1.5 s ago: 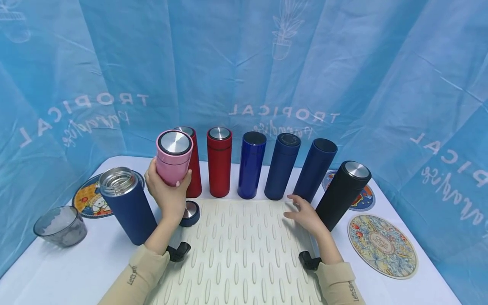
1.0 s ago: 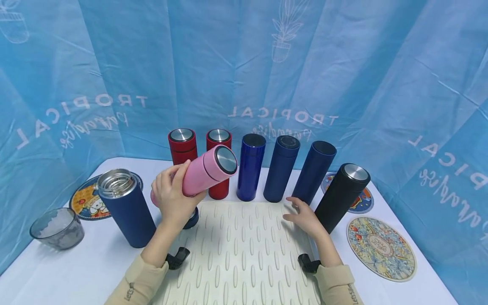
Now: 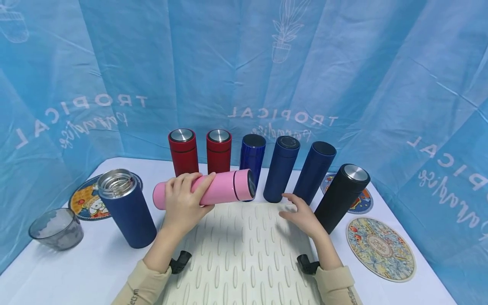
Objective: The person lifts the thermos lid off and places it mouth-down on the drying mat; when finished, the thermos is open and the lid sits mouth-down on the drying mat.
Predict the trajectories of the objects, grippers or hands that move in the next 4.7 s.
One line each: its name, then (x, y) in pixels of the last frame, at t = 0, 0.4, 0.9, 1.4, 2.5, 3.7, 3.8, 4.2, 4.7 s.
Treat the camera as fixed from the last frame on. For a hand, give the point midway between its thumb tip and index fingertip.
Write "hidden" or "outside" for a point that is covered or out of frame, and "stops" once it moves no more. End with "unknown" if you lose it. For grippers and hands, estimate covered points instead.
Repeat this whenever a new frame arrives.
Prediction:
pink thermos body: (198, 191) (203, 195) (209, 200) (211, 202) (207, 206) stops
pink thermos lid: (245, 185) (251, 193) (257, 202) (259, 205) (256, 208) stops
left hand: (208, 187) (215, 192) (221, 198) (223, 202) (220, 206) stops
right hand: (275, 202) (262, 191) (257, 188) (253, 196) (248, 204) (251, 201) (251, 202) (250, 204) (250, 199)

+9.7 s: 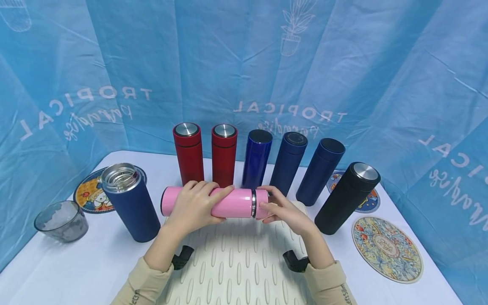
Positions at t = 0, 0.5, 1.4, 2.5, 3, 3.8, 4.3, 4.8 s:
pink thermos body: (209, 202) (210, 202) (208, 198) (169, 171) (163, 174) (157, 173) (152, 173) (151, 173)
pink thermos lid: (262, 203) (262, 203) (271, 199) (270, 199) (269, 200) (268, 200) (261, 201) (235, 202)
left hand: (225, 202) (225, 202) (221, 195) (168, 161) (160, 165) (151, 165) stops
right hand: (255, 195) (256, 202) (265, 198) (264, 199) (263, 199) (262, 200) (253, 199) (225, 199)

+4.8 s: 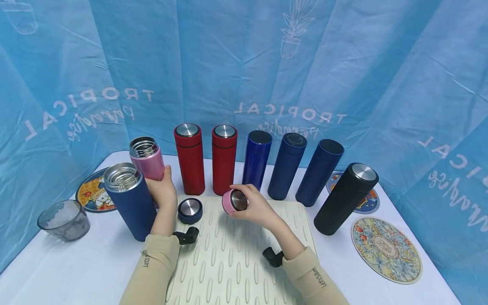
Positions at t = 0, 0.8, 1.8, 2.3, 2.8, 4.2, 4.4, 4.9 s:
pink thermos lid: (235, 202) (217, 211) stops
left hand: (150, 167) (151, 167) (151, 168) (152, 168) (152, 168) (150, 169) (152, 171) (168, 171)
right hand: (225, 199) (209, 209) (209, 209) (225, 196) (253, 194) (284, 199) stops

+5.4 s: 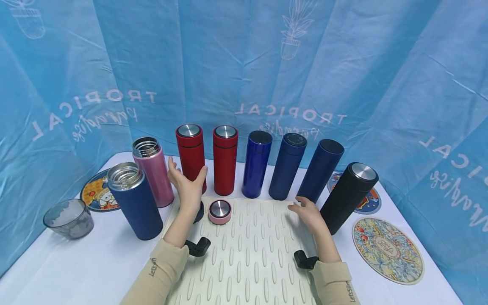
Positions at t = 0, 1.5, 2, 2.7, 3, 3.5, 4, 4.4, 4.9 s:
red thermos body: (193, 165) (193, 166) (192, 166) (196, 171) (204, 174) (204, 182) (213, 192) (217, 199) (217, 203)
red thermos lid: (189, 134) (189, 136) (186, 138) (200, 145) (224, 162) (249, 183) (260, 198) (266, 204) (268, 206)
left hand: (184, 162) (190, 159) (190, 159) (196, 164) (203, 173) (214, 182) (224, 192) (228, 200) (232, 205)

